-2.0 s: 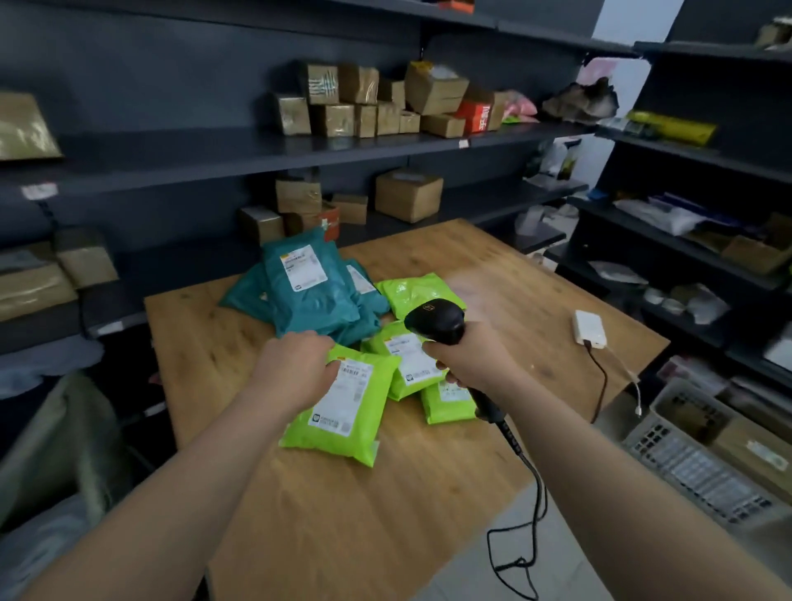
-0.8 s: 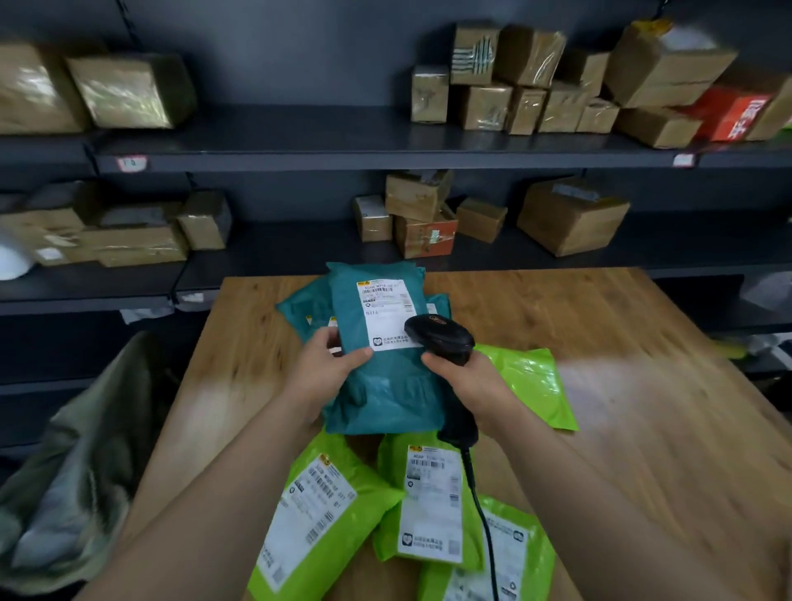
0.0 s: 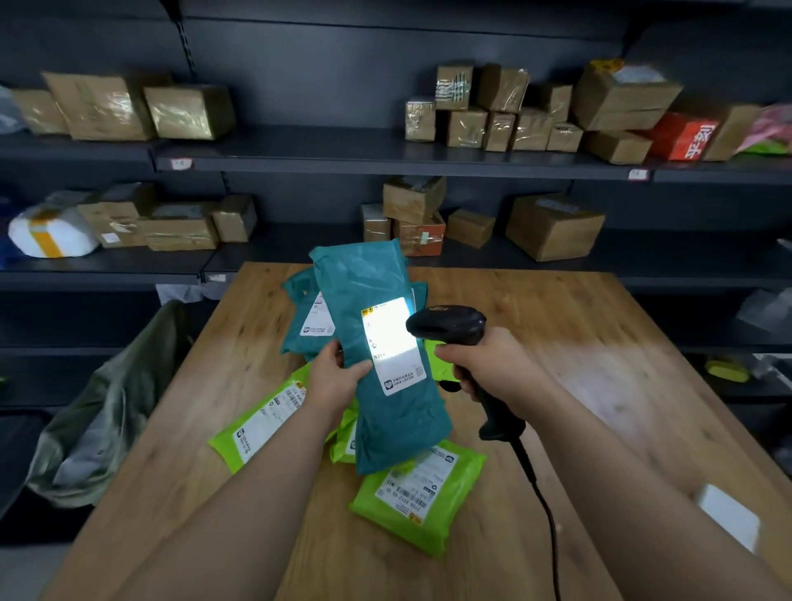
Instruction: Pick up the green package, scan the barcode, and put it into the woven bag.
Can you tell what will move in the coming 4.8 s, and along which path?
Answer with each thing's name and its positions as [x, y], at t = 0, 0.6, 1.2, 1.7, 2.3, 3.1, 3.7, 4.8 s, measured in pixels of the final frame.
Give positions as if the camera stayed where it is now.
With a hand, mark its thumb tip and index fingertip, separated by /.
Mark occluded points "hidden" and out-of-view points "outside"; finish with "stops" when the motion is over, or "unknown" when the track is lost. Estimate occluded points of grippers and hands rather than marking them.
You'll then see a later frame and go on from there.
black barcode scanner: [463, 347] [484, 350] [388, 360] [35, 428] outside [116, 398] [143, 414] outside
teal green mailer package: [382, 356] [384, 362] [307, 367] outside outside [80, 396] [113, 410] [92, 416]
left hand: [374, 363]/[360, 339] [371, 367]/[360, 344] [282, 356]/[274, 331] outside outside [81, 400]/[96, 390] [96, 415]/[102, 407] outside/[13, 356]
right hand: [436, 351]/[450, 362] [456, 359]/[469, 371] [353, 358]/[355, 364] outside outside [98, 391]/[113, 400] [126, 409]/[140, 417] outside

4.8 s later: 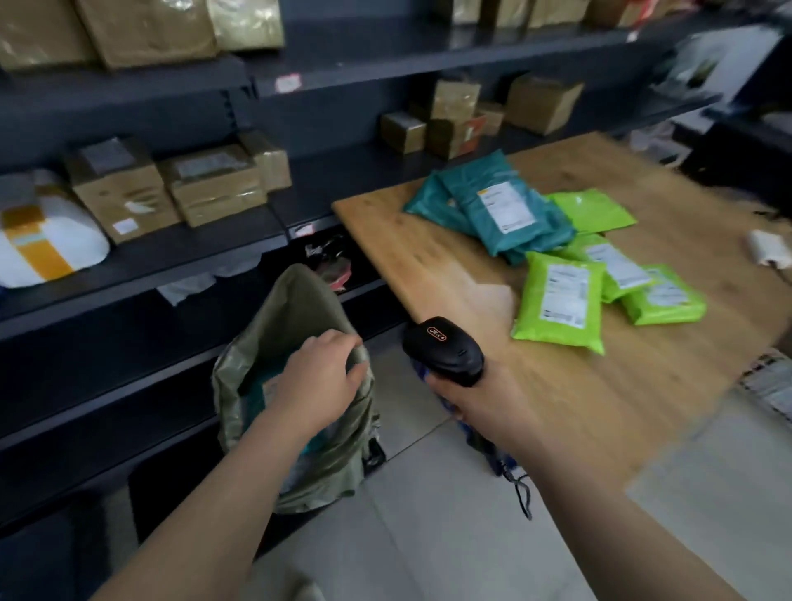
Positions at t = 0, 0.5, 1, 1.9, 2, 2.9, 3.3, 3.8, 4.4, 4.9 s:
black barcode scanner: [453, 364] [791, 377] [774, 220] [557, 195] [552, 196] [688, 217] [729, 245] [760, 241] [764, 245] [748, 232]
teal green mailer package: [501, 202] [501, 202] [501, 202] [491, 209] [489, 210] [575, 259] [597, 283] [594, 293] [592, 298] [619, 288]
left hand: [367, 354]/[360, 333] [643, 366]/[618, 336] [646, 246]/[622, 232] [503, 223]/[478, 211] [501, 222]/[478, 208] [612, 256]/[591, 241] [637, 286]/[620, 264] [634, 295]/[607, 276] [635, 300]/[598, 288] [660, 292]/[623, 272]
right hand: [429, 379]/[450, 395] [749, 382]/[767, 393] [744, 225]/[758, 233] [545, 190]/[542, 185] [541, 193]/[538, 190] [673, 226]/[682, 227] [715, 258]/[733, 258] [749, 248]/[745, 255] [753, 255]/[749, 258] [736, 247]/[731, 243]

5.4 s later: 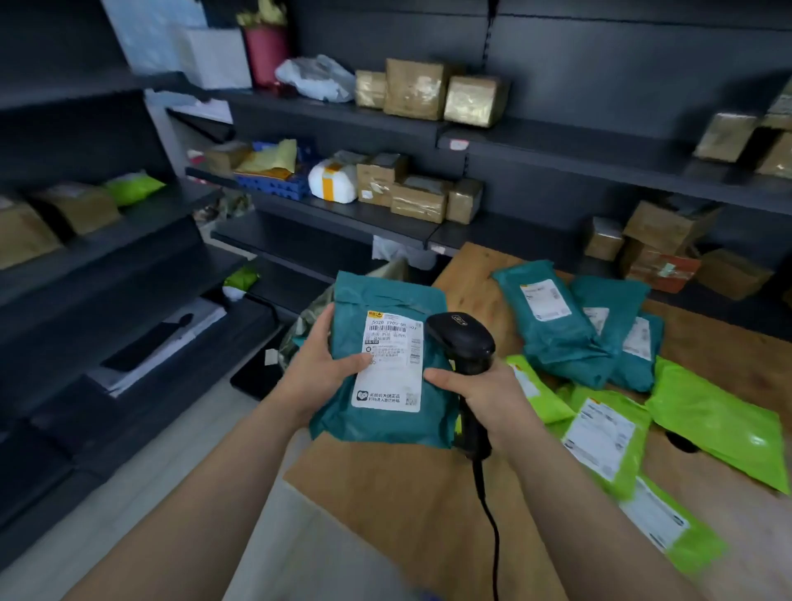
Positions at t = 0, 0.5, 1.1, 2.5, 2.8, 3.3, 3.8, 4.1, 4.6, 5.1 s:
black barcode scanner: [467, 363] [231, 306] [322, 294] [360, 338] [357, 342] [326, 306] [325, 330] [435, 444] [627, 443] [634, 303]
teal green mailer package: [386, 362] [182, 322] [289, 294] [334, 328] [334, 331] [328, 323] stops
left hand: [372, 356]/[348, 302] [168, 313]/[155, 281] [279, 287]/[282, 269] [304, 307]/[308, 298] [306, 320]/[312, 308] [287, 291]/[297, 288] [310, 272]/[335, 261] [386, 339]/[410, 325] [483, 357]/[487, 348] [522, 312]/[520, 308]
right hand: [423, 374]/[440, 354] [195, 319]/[220, 302] [299, 295]/[321, 297] [345, 341]/[354, 341] [341, 340]/[357, 344] [312, 306]/[322, 308] [309, 324]/[320, 330] [405, 424]/[427, 432] [581, 419]/[607, 427] [606, 293]/[618, 299]

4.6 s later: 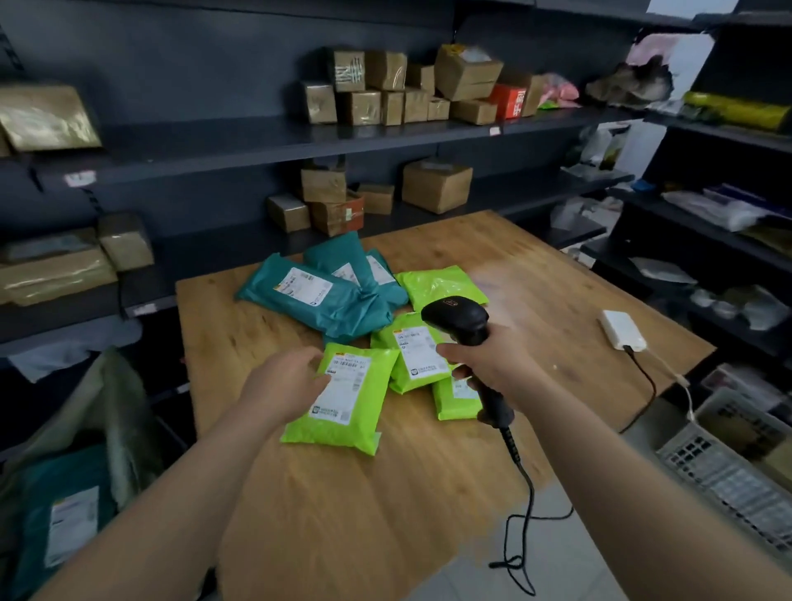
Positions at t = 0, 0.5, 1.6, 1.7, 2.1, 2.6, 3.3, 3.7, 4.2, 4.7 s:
black barcode scanner: [468, 341] [378, 250] [375, 237] [386, 234] [437, 265] [467, 268] [469, 260] [454, 259] [272, 378] outside
teal green mailer package: [314, 297] [314, 297] [316, 260] [318, 275] [352, 311] [361, 321] [362, 320] [357, 316] [194, 433] outside
left hand: [327, 371]/[319, 362] [305, 310]/[299, 309] [319, 272]/[301, 263] [326, 281]/[308, 270] [361, 319]/[337, 318] [368, 330]/[344, 331] [365, 330]/[343, 330] [357, 324]/[332, 325] [169, 437]/[149, 438] outside
right hand: [436, 351]/[451, 342] [358, 254]/[367, 254] [356, 242]/[355, 244] [367, 240]/[374, 249] [415, 271]/[438, 282] [446, 275]/[464, 286] [445, 266]/[469, 277] [433, 281]/[446, 281] [242, 428]/[256, 408] outside

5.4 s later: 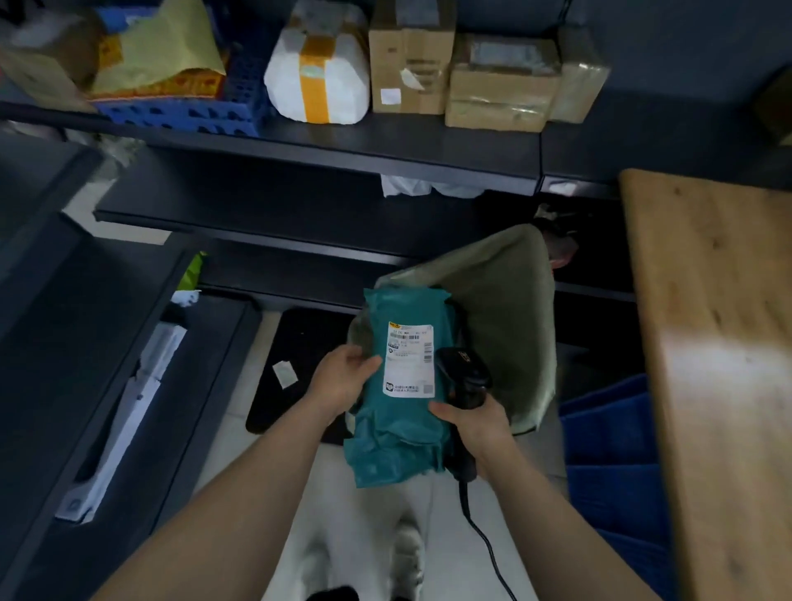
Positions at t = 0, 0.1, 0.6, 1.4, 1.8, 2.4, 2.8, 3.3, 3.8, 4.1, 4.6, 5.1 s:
black barcode scanner: [464, 394] [468, 394] [449, 365] [461, 372] [555, 479] hidden outside outside outside outside hidden hidden
teal green mailer package: [403, 382] [411, 373] [406, 344] stops
left hand: [379, 361]/[364, 353] [370, 355]/[356, 351] [365, 332]/[362, 338] [353, 351]/[350, 353] [401, 418]/[404, 385] outside outside outside outside outside outside outside
right hand: [428, 406]/[446, 392] [433, 402]/[452, 395] [419, 369]/[440, 366] [431, 384]/[450, 378] [494, 491]/[526, 486] outside outside outside outside outside unknown

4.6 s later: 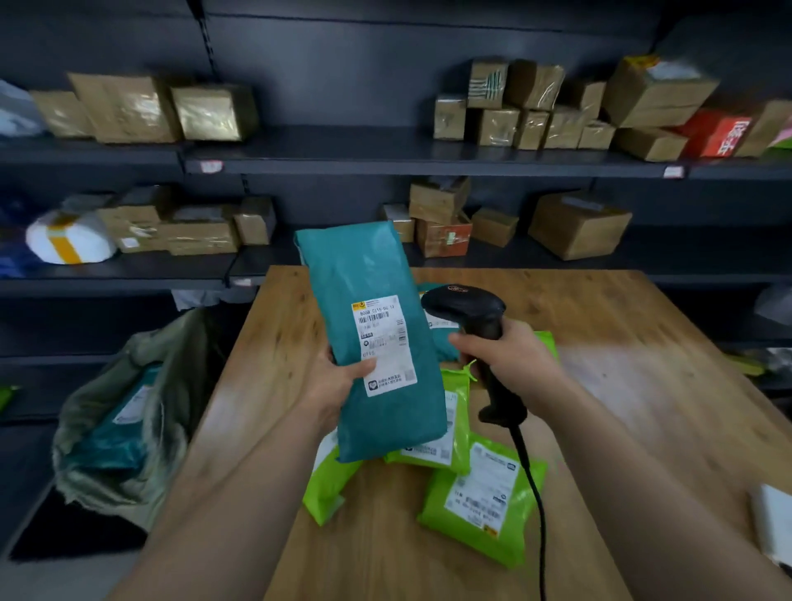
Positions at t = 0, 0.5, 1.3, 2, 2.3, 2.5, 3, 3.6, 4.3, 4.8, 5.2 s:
black barcode scanner: [476, 332] [485, 370] [478, 367] [87, 427] outside outside [113, 378] [169, 399] [120, 386] outside outside
teal green mailer package: [374, 341] [381, 371] [371, 384] outside outside outside [61, 395] [135, 400] [131, 405] stops
left hand: [379, 365]/[366, 341] [383, 392]/[368, 367] [367, 392]/[354, 368] outside outside outside [47, 385]/[56, 381] [93, 398]/[77, 395] [42, 376]/[54, 370] outside [92, 503]/[124, 469]
right hand: [450, 338]/[464, 351] [453, 378]/[474, 391] [439, 368]/[446, 373] [36, 445]/[48, 439] outside outside [94, 386]/[100, 386] [154, 408]/[162, 404] [103, 395]/[112, 396] outside [143, 593]/[158, 600]

